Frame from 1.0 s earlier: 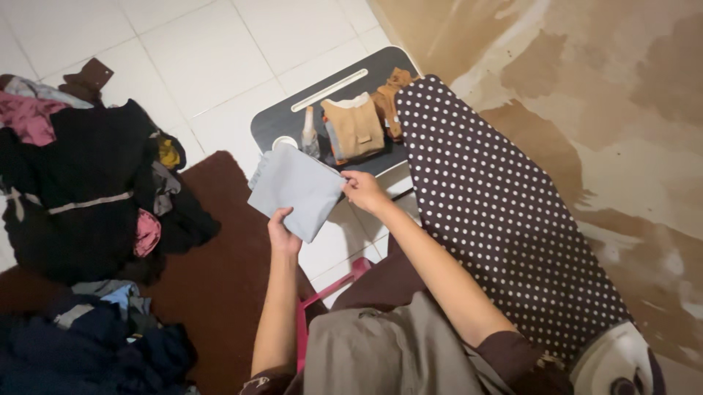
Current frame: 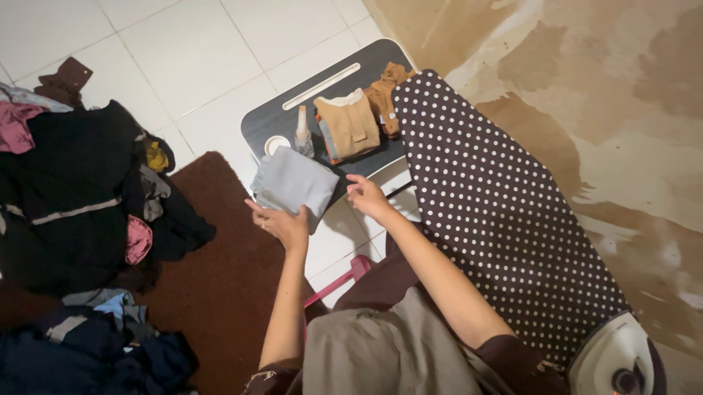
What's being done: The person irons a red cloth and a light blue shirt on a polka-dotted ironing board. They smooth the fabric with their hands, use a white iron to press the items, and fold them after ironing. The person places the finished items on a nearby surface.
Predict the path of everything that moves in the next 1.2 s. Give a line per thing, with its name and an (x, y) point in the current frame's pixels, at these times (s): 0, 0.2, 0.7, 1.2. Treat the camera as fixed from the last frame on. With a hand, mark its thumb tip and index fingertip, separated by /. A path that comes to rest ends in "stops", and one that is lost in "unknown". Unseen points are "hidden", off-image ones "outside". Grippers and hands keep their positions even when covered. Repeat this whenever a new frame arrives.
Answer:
left hand: (304, 206)/(245, 204) (302, 205)/(245, 204) (363, 178)/(332, 147) (560, 245)/(583, 209)
right hand: (352, 192)/(348, 178) (357, 189)/(354, 175) (493, 188)/(495, 172) (593, 272)/(602, 263)

